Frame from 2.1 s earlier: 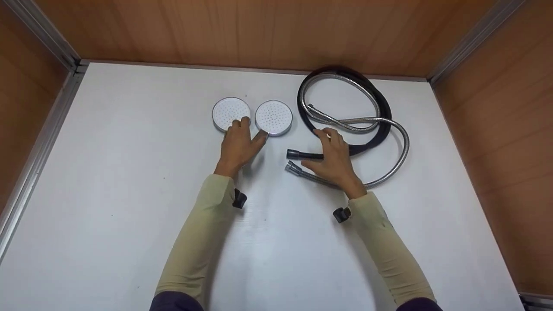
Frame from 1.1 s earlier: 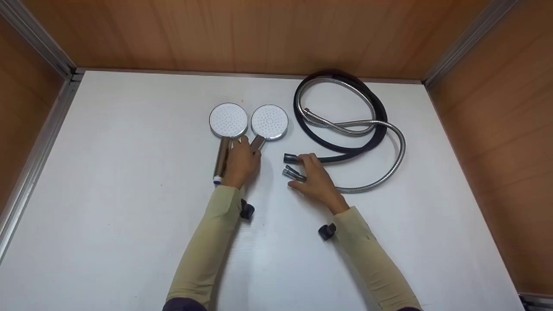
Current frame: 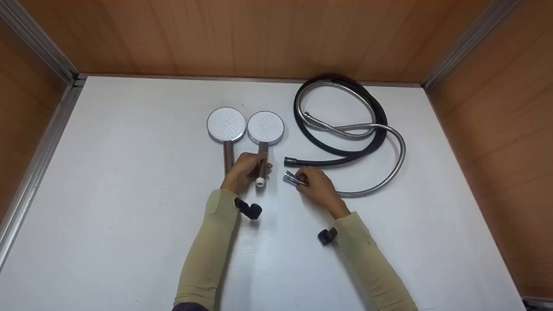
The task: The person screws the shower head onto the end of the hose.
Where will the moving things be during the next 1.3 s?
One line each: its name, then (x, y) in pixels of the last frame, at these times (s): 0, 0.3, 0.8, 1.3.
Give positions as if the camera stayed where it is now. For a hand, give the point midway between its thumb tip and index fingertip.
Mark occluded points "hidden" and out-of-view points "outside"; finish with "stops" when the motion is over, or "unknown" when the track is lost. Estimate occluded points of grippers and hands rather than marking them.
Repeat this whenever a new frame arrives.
chrome shower head with white face: (265, 131) (265, 131) (266, 130) (264, 110)
left hand: (264, 158) (262, 155) (261, 151) (259, 138)
right hand: (294, 182) (295, 180) (296, 166) (305, 147)

